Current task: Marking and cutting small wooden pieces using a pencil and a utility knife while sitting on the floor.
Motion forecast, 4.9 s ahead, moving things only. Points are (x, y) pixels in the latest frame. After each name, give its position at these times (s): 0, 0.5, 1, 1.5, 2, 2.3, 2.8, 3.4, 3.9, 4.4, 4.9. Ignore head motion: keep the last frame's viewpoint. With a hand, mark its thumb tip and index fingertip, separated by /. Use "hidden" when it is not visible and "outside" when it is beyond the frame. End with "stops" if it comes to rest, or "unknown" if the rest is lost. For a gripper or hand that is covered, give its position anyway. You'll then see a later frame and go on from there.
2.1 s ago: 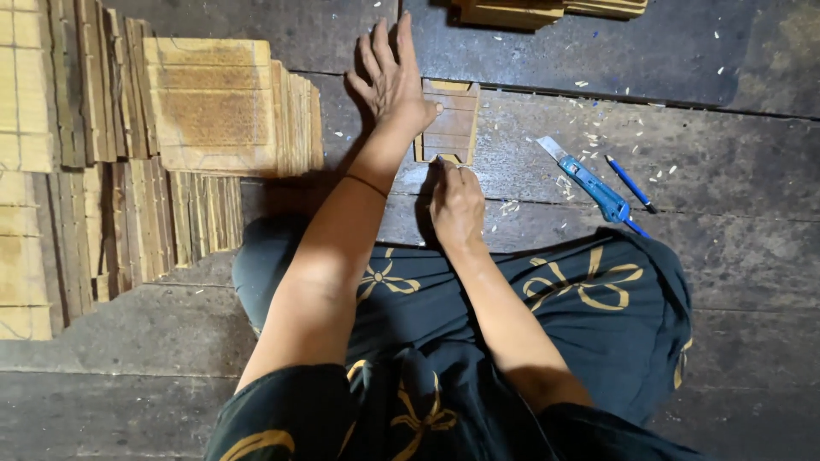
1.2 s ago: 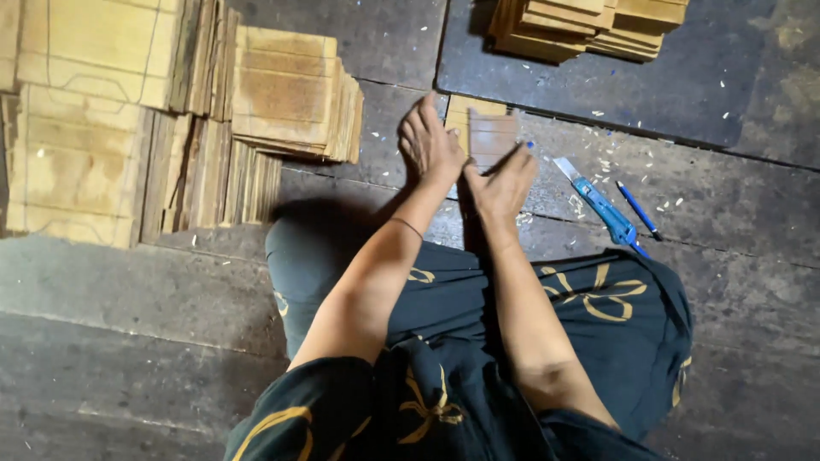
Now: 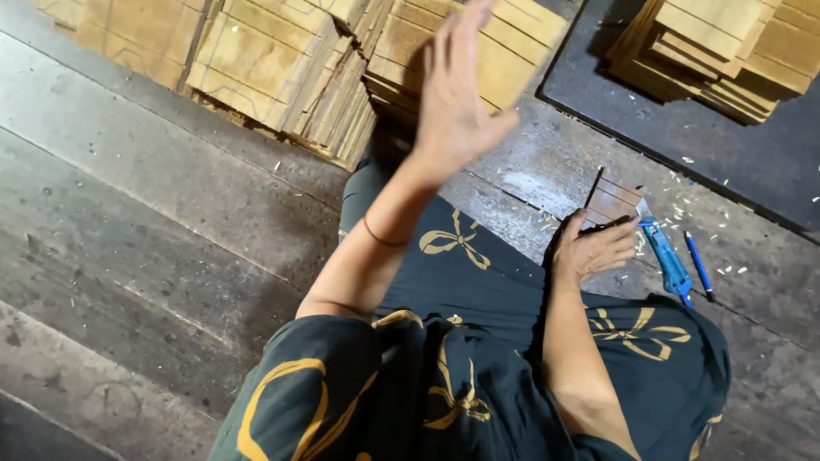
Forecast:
thin yellow wooden piece: (506, 49) (440, 55) (44, 22) (345, 27) (426, 37) (427, 37) (424, 37) (421, 43) stops
thin yellow wooden piece: (711, 15) (711, 15) (711, 15) (711, 15) (711, 15) (711, 15) (711, 15) (711, 15) (709, 19) (563, 181) (557, 181)
left hand: (508, 110)/(484, 10) (455, 100)/outside (94, 36)/outside (366, 90)/outside (439, 96)/(411, 38) (434, 90)/(411, 46) (440, 88)/(401, 65) (578, 82)/(582, 4) (649, 66)/(656, 22) (530, 210)/(582, 154) (526, 212)/(557, 166)

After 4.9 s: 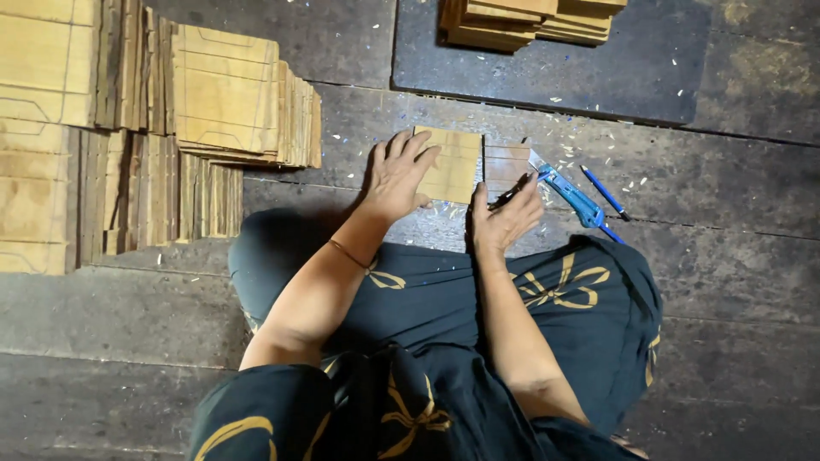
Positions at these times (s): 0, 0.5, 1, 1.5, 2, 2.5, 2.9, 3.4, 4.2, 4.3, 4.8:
brown notched template: (506, 169) (498, 163) (449, 148) (446, 148) (451, 142) (445, 133) stops
blue marking pen: (541, 177) (530, 175) (477, 164) (475, 164) (478, 153) (470, 149) (470, 145) (476, 159) (476, 111) (475, 109) (480, 135)
thin yellow wooden piece: (445, 165) (443, 133) stops
left hand: (428, 206)/(438, 152) (432, 172)/(431, 125) (419, 172)/(417, 127) (423, 187)/(427, 141) (427, 191)/(432, 141) (424, 173)/(427, 130) (426, 170)/(426, 127) (431, 171)/(430, 131) (433, 162)/(437, 134) stops
right hand: (479, 186)/(536, 174) (472, 183)/(525, 170) (437, 180)/(478, 155) (452, 187)/(473, 157) (451, 179)/(470, 153) (458, 173)/(471, 142) (442, 166)/(470, 138) (475, 167)/(483, 155) (475, 124)/(472, 117) (478, 126)/(472, 122) (484, 148)/(479, 145)

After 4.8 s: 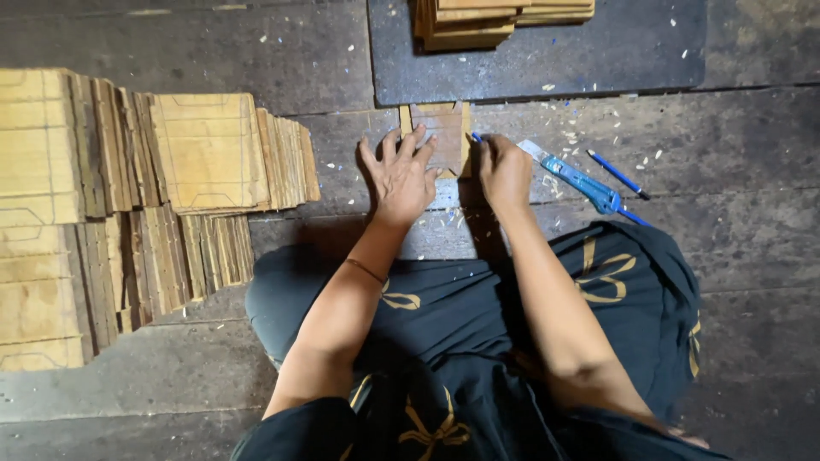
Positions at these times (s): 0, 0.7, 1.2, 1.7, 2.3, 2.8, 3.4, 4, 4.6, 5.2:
blue marking pen: (478, 138) (453, 201) hidden hidden hidden (441, 115) hidden hidden (438, 181) (440, 184)
left hand: (435, 174)/(435, 145) (433, 163)/(432, 145) (425, 133)/(409, 65) (411, 117)/(401, 19) (412, 125)/(399, 26) (424, 162)/(429, 138) (421, 165)/(426, 149) (418, 155)/(427, 148) (423, 169)/(431, 142) (417, 167)/(430, 139)
right hand: (484, 151)/(479, 148) (462, 229)/(457, 204) (415, 181)/(409, 149) (404, 152)/(408, 145) (445, 224)/(441, 199) (451, 120)/(450, 116) (441, 108)/(437, 104) (439, 114)/(443, 111) (441, 190)/(439, 181) (445, 192)/(439, 188)

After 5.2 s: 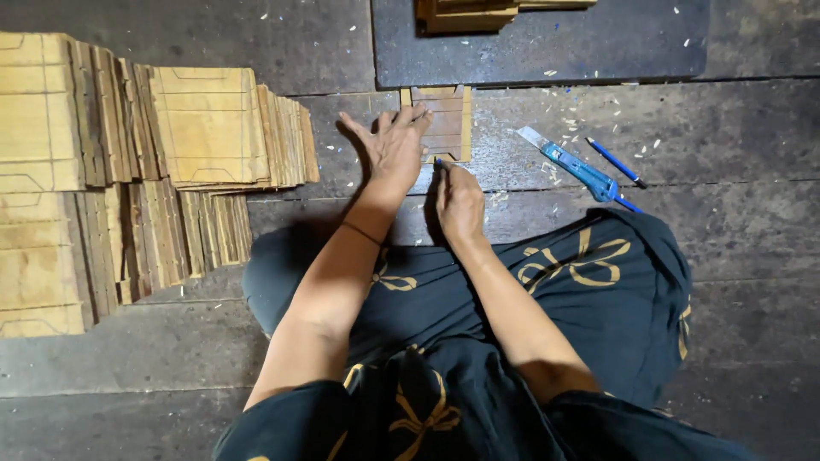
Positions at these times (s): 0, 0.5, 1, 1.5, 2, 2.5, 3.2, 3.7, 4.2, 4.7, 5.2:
brown notched template: (438, 123) (437, 120) (437, 121) (519, 159) stops
blue marking pen: (439, 164) (451, 158) (476, 109) (557, 164) (555, 163) (556, 161) stops
thin yellow wooden piece: (436, 123) (436, 123) (436, 123) (438, 126) (333, 131) (205, 113) (202, 119) stops
thin orange-brown wooden piece: outside outside outside outside outside outside outside (491, 33) (454, 141) (447, 141) (447, 141)
left hand: (417, 146)/(430, 118) (418, 144)/(432, 115) (410, 142)/(398, 111) (475, 152)/(430, 98) (378, 184)/(298, 97) (262, 143)/(216, 98) (493, 14)/outside (476, 110)/outside (478, 188)/(482, 126) (562, 257)/(576, 183) (551, 279)/(593, 189)
right hand: (445, 172)/(438, 168) (450, 186)/(455, 175) (424, 148)/(468, 110) (489, 181)/(550, 157) stops

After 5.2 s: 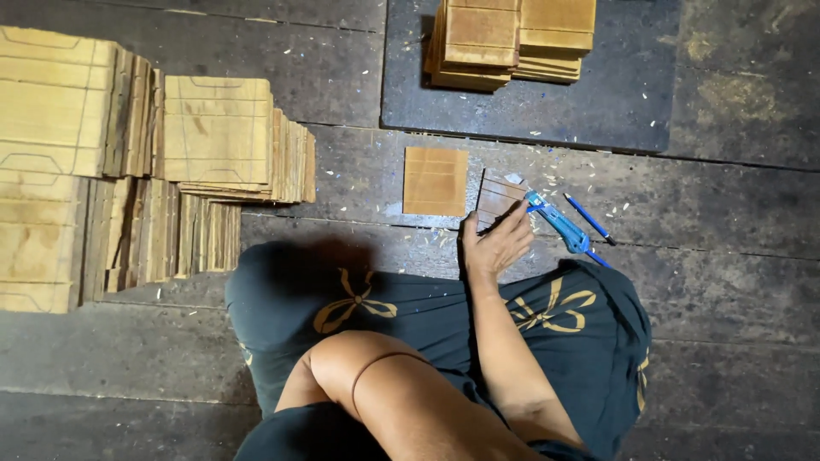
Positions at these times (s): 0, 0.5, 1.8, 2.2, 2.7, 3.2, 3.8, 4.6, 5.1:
brown notched template: (500, 201) (499, 199) (437, 166) stops
blue marking pen: (530, 207) (531, 208) (474, 186) (468, 180) (464, 179) (476, 167) (468, 152) (472, 163) (467, 177)
thin orange-brown wooden piece: (434, 181) (434, 181) (431, 164) stops
left hand: (510, 294)/(551, 225) (445, 218)/(446, 183) (419, 217)/(415, 155) (422, 202)/(421, 157) (422, 202)/(419, 156) (429, 195)/(427, 159) stops
right hand: (471, 218)/(526, 203) (471, 218)/(527, 202) (441, 206)/(466, 182) (447, 197)/(461, 179) (446, 193)/(457, 176) (483, 172)/(483, 166) (468, 158)/(467, 154) (477, 166)/(469, 170) (466, 179)/(460, 183)

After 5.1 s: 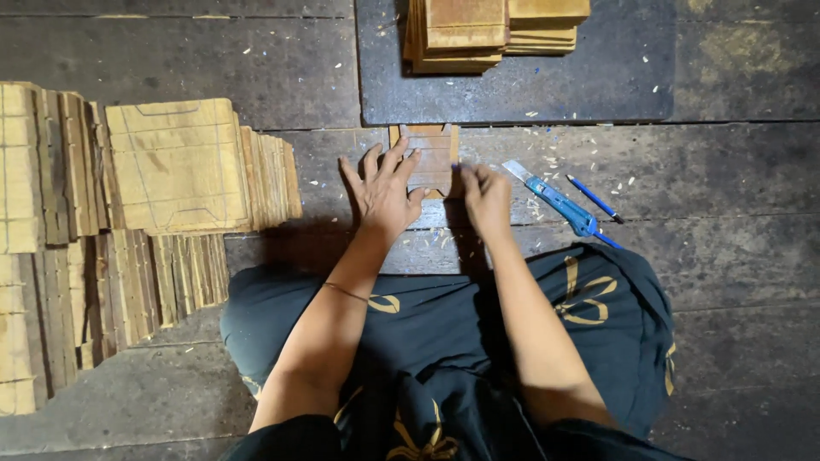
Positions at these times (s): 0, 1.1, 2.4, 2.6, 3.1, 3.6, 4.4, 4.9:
blue marking pen: (461, 168) hidden hidden hidden (452, 148) (415, 126) (432, 149) (443, 164)
left hand: (421, 192)/(418, 155) (407, 137)/(385, 33) (380, 111)/(392, 26) (395, 126)/(391, 29) (408, 134)/(416, 132) (410, 178)/(414, 149) (410, 173)/(417, 147) (404, 173)/(414, 157)
right hand: (460, 171)/(454, 175) (402, 181)/(402, 155) (400, 180)/(401, 169) (412, 231)/(412, 195) (458, 152)/(458, 149) (422, 126)/(421, 125) (446, 111)/(444, 111) (448, 168)/(449, 166)

